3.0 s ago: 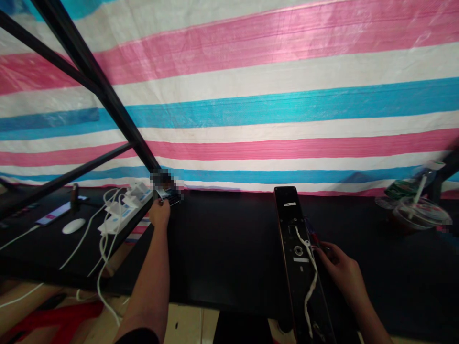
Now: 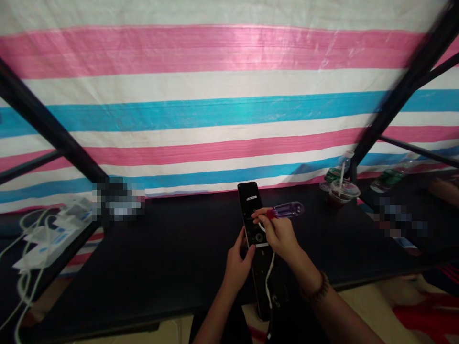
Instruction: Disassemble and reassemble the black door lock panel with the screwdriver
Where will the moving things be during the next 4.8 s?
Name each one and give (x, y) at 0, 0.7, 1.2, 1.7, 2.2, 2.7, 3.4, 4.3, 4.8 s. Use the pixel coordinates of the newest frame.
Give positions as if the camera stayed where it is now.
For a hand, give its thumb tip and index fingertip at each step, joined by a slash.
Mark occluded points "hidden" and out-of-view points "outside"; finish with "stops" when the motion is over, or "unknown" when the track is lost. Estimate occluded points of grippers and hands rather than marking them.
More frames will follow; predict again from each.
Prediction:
purple-handled screwdriver: (276, 212) (280, 237) (263, 230) (258, 231) (266, 234) (316, 233) (280, 170) (258, 162) (263, 167)
black door lock body: (261, 248) (261, 252) (253, 268) (253, 268) (253, 268) (253, 268) (263, 256) (255, 262) (255, 262)
left hand: (254, 244)/(246, 225) (254, 245)/(246, 226) (255, 248)/(256, 235) (257, 241)/(259, 236) (257, 241)/(259, 239) (239, 241)/(242, 239) (259, 251)/(248, 232) (256, 253)/(247, 234) (254, 253)/(246, 233)
right hand: (262, 218)/(254, 222) (267, 241)/(257, 241) (257, 238)/(252, 241) (255, 241)/(249, 239) (258, 242)/(250, 241) (282, 232)/(277, 229) (268, 174)/(263, 179) (254, 173)/(253, 175) (257, 175)/(254, 177)

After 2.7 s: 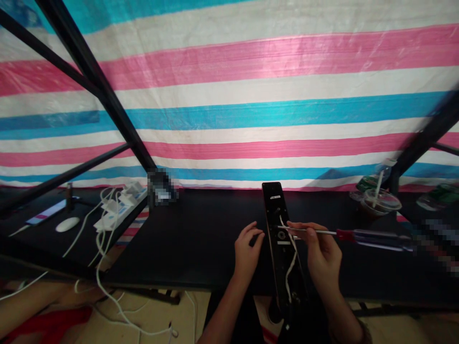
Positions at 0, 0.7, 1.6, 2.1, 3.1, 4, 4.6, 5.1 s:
purple-handled screwdriver: (344, 235) (315, 169) (284, 162) (290, 167) (305, 157) (308, 158) (302, 160) (311, 160)
left hand: (261, 234)/(264, 233) (280, 246)/(270, 227) (277, 248)/(269, 229) (275, 247)/(268, 229) stops
right hand: (307, 229)/(302, 226) (295, 174)/(289, 179) (281, 172)/(279, 174) (283, 175)/(280, 176) (284, 168)/(283, 172) (288, 168)/(283, 167) (283, 169)/(282, 172) (291, 169)/(287, 167)

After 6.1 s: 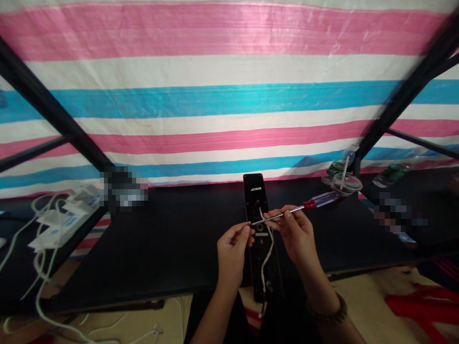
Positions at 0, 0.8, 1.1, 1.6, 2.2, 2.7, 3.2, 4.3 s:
purple-handled screwdriver: (300, 207) (323, 220) (328, 222) (300, 221) stops
black lock cover plate: (261, 237) (261, 237) (261, 237) (261, 237) (262, 238) (310, 233) (327, 222) (320, 229)
left hand: (248, 227)/(249, 224) (226, 233)/(229, 231) (225, 235)/(227, 230) (252, 249)/(248, 232) (252, 247)/(248, 231) (255, 243)/(247, 226) (253, 235)/(250, 220) (238, 238)/(239, 230)
right hand: (284, 212)/(282, 212) (305, 217)/(299, 218) (313, 218)/(306, 219) (299, 223)/(299, 224) (253, 206)/(249, 203) (315, 245)/(308, 240) (319, 200)/(314, 203) (255, 225)/(251, 224)

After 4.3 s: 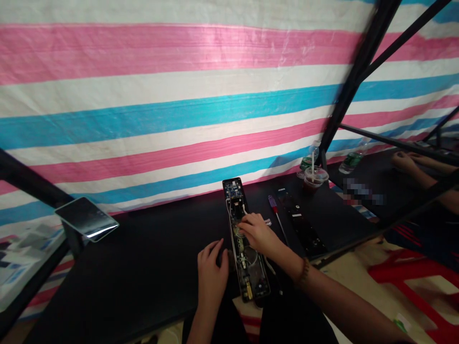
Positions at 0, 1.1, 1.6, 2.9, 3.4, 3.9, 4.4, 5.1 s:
white lock connector cable: (263, 254) hidden hidden (250, 215) (261, 230) (272, 217) stops
left hand: (225, 249)/(225, 240) (222, 207)/(219, 197) (240, 242)/(231, 226) (238, 243)/(231, 227) (237, 244)/(232, 229) (241, 244)/(230, 229) (243, 244)/(231, 229) (244, 248)/(231, 229)
right hand: (240, 232)/(236, 232) (236, 219)/(233, 217) (234, 211)/(232, 212) (241, 195)/(240, 197) (242, 188)/(241, 189) (259, 188)/(258, 187) (246, 223)/(247, 211) (252, 223)/(250, 218)

